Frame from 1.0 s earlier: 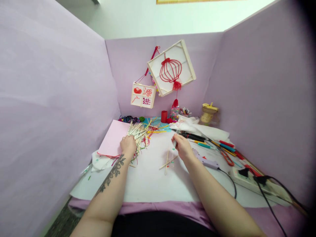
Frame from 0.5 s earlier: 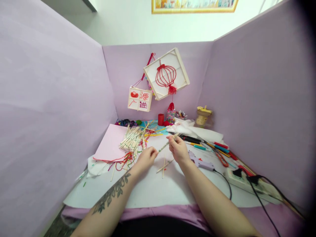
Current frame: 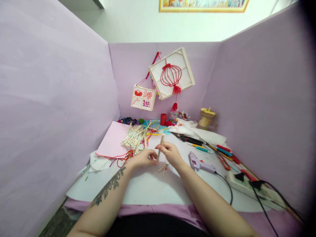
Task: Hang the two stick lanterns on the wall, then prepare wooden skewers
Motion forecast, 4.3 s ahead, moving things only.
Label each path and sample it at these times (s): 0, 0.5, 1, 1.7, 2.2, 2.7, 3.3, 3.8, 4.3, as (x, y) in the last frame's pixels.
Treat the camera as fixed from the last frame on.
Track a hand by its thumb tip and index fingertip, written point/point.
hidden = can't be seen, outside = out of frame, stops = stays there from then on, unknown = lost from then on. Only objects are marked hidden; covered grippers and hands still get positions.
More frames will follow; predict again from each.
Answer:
wooden skewer: (160, 147) (156, 142) (172, 140) (164, 149) (158, 156) stops
wooden skewer: hidden hidden hidden hidden hidden hidden hidden (165, 146) (156, 144)
clear plastic skewer wrapper: (160, 147) (156, 142) (149, 147) (144, 129) hidden hidden hidden hidden hidden
left hand: (156, 163)/(157, 161) (156, 159)/(155, 161) (150, 149)/(149, 153) (146, 141)/(145, 147) (141, 143)/(139, 142) (135, 146)/(136, 146) (137, 142)/(136, 143) (159, 162)/(159, 162) (154, 148)/(157, 156)
right hand: (158, 146)/(156, 151) (154, 150)/(153, 150) (196, 131)/(193, 131) (160, 152)/(159, 148) (171, 136)/(170, 143) (168, 138)/(167, 145) (167, 139)/(167, 145) (165, 141)/(163, 144) (162, 143)/(160, 144)

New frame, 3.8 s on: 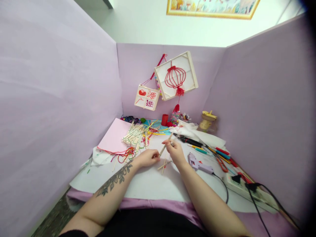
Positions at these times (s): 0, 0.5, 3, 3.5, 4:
bunch of clear plastic wrappers: (170, 147) (171, 145) (130, 190) hidden hidden
wooden skewer: (165, 145) (157, 142) (158, 149) (158, 149) hidden
left hand: (159, 160)/(158, 159) (156, 146)/(158, 154) (132, 192)/(129, 184) unknown
right hand: (167, 140)/(164, 143) (163, 142)/(161, 142) (134, 174)/(130, 184) (116, 157)/(113, 155) (113, 140)/(110, 140)

